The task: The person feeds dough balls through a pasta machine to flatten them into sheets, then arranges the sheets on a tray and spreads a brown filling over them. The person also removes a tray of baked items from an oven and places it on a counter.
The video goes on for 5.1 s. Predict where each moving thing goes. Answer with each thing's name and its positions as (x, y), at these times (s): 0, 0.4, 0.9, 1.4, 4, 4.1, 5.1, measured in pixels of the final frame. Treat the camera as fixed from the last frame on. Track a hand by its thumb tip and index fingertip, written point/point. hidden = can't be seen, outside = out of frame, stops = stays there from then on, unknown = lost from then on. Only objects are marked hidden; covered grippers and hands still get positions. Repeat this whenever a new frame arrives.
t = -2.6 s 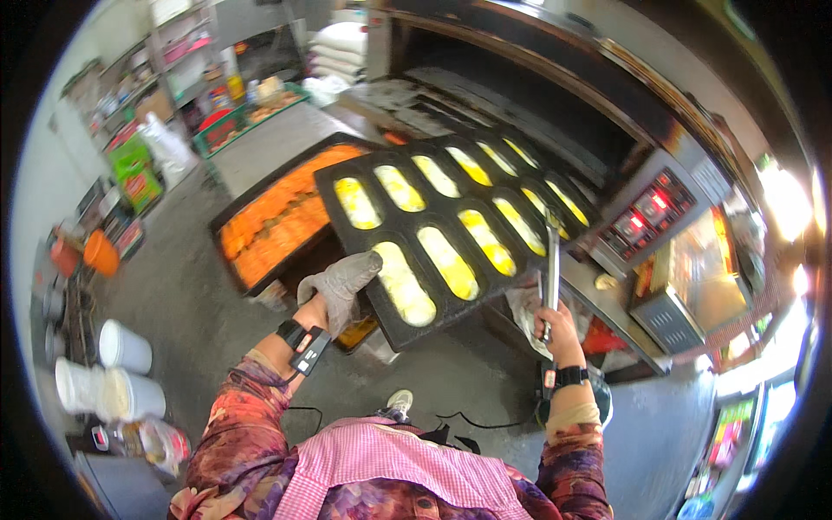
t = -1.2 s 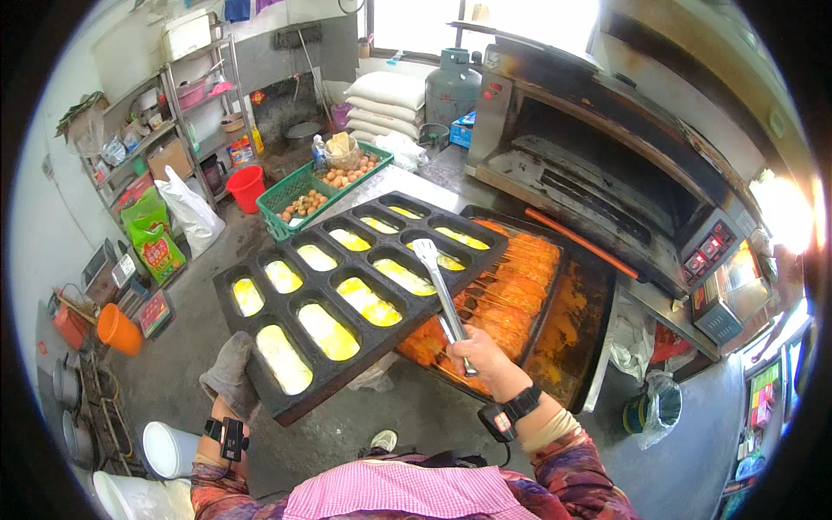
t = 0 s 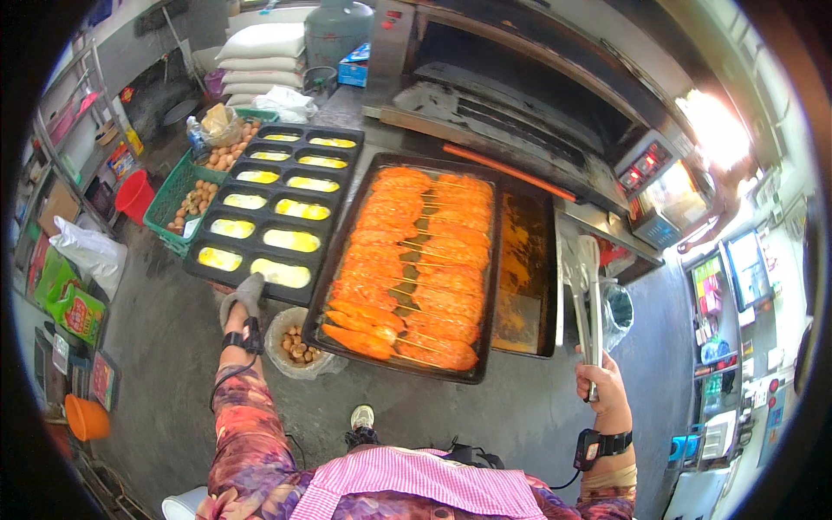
black baking tray with oval egg-filled molds: (276, 205) (267, 190) stops
metal tongs: (589, 312) (656, 350) (684, 327) (686, 283) hidden hidden hidden
left hand: (248, 286)/(249, 282) (326, 340)/(341, 323) (605, 322)/(607, 323) (600, 255)/(603, 256) (567, 211)/(560, 213) (573, 217)/(566, 218) outside
right hand: (582, 369)/(580, 350) (644, 392)/(643, 379) (678, 362)/(675, 351) (685, 310)/(681, 304) (682, 254)/(677, 250) (683, 256)/(678, 252) (673, 375)/(669, 369)

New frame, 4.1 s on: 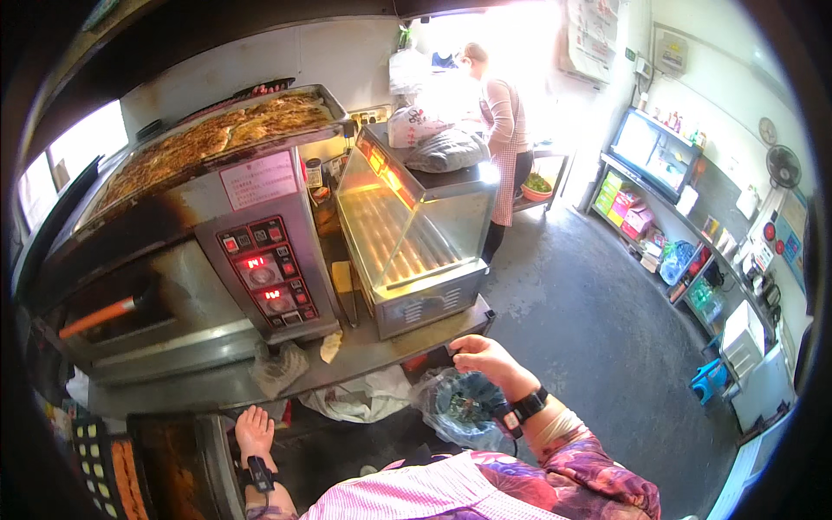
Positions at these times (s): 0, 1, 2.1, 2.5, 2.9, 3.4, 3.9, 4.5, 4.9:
right hand: (454, 360)/(449, 349) outside unknown

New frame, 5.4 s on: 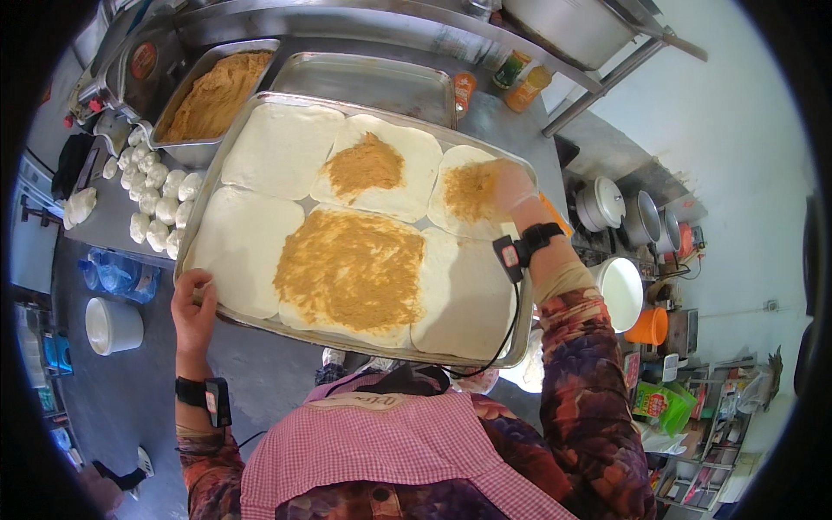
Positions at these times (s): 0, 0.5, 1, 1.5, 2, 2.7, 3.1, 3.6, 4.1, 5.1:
right hand: (469, 195)/(468, 183) (477, 195)/(480, 187) (482, 192)/(483, 180) (505, 211)/(505, 209) (477, 186)/(477, 183) (500, 218)/(500, 216) (472, 220)/(470, 210) (453, 225)/(453, 223) (505, 215)/(506, 212) (465, 233)/(469, 234)

